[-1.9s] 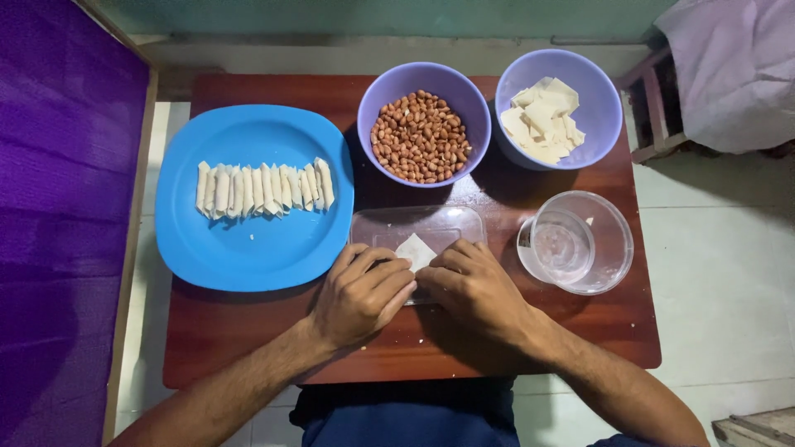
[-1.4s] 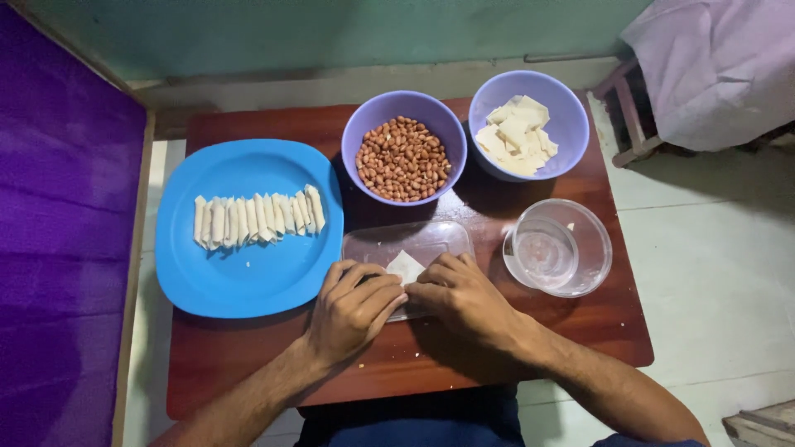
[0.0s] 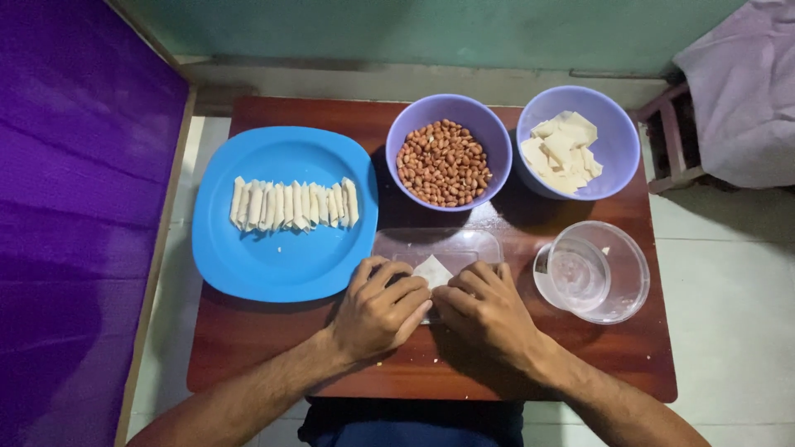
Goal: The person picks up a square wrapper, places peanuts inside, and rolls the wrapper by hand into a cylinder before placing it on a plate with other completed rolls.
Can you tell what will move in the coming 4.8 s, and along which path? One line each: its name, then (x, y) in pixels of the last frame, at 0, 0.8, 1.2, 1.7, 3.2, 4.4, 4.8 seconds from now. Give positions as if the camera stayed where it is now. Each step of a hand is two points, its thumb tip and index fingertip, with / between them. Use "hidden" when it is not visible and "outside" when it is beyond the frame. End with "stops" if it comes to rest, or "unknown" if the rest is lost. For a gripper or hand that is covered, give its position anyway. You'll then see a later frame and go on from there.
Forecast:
left hand: (434, 298)/(429, 295) (430, 294)/(429, 292) (431, 290)/(428, 290) (431, 290)/(427, 290) (429, 284)/(426, 283) (428, 280)/(423, 278) (427, 279)/(424, 275)
right hand: (437, 306)/(437, 295) (440, 298)/(438, 294) (440, 298)/(438, 291) (437, 296)/(434, 290) (441, 288)/(433, 281) (439, 284)/(433, 274) (439, 279)/(430, 273)

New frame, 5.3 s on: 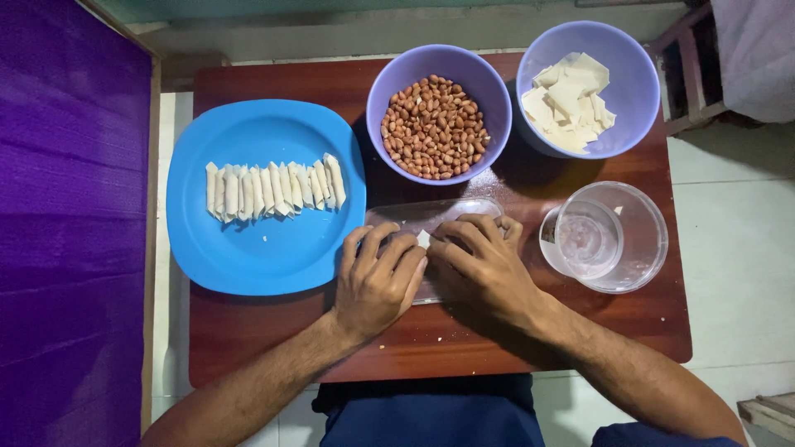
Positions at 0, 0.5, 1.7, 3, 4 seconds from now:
pale pastry wrapper roll: (424, 243) (423, 246) (425, 246) (464, 264) (452, 280)
left hand: (423, 255)/(420, 253) (425, 260)/(422, 258) (420, 252)/(427, 238) (476, 339)/(458, 277) (457, 291)/(467, 284)
right hand: (436, 258)/(426, 252) (434, 262)/(426, 254) (440, 258)/(433, 250) (474, 276)/(471, 263) (467, 330)/(487, 314)

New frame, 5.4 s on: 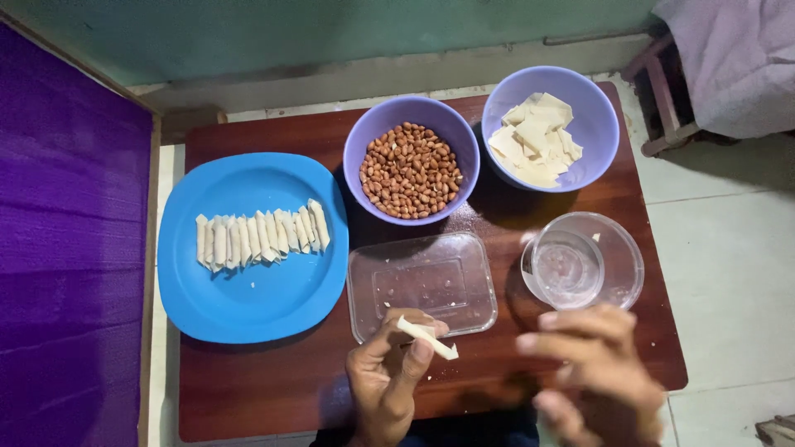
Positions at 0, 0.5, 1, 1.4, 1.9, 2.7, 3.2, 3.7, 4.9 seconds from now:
pale pastry wrapper roll: (427, 338) (439, 350) (441, 350) (446, 350) (437, 347) (433, 348) (430, 350) (428, 356) (436, 352)
left hand: (424, 340)/(445, 348) (444, 359)/(450, 344) (449, 360)/(452, 345) (449, 355)/(457, 356) (449, 356)/(443, 349) (446, 358)/(426, 341) (438, 363)/(405, 345) (435, 373)/(405, 350) (448, 369)/(413, 345)
right hand: (541, 402)/(562, 391) (469, 444)/(488, 395) outside/(480, 392) (489, 421)/(477, 346) (484, 435)/(476, 369) (450, 367)/(471, 374) (486, 366)/(481, 380) (446, 368)/(491, 386) (461, 420)/(480, 383)

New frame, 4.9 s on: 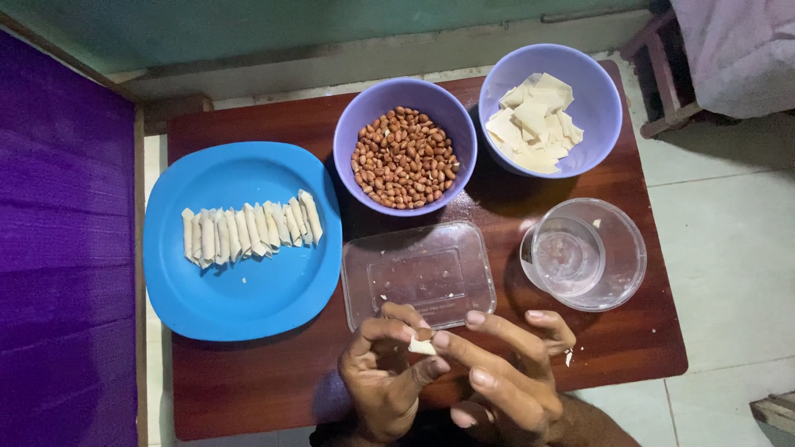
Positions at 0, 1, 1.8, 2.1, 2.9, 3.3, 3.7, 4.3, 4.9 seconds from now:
left hand: (446, 364)/(409, 340) (441, 360)/(398, 346) (438, 352)/(398, 332) (432, 349)/(403, 327) (433, 355)/(408, 331) (432, 352)/(409, 327) (438, 353)/(404, 334) (437, 352)/(401, 333) (436, 353)/(403, 324)
right hand: (459, 419)/(479, 381) (450, 390)/(440, 326) (428, 364)/(431, 330) (428, 350)/(434, 338) (433, 356)/(441, 344) (452, 385)/(473, 351) (451, 413)/(466, 365) (441, 366)/(475, 356) (447, 372)/(468, 376)

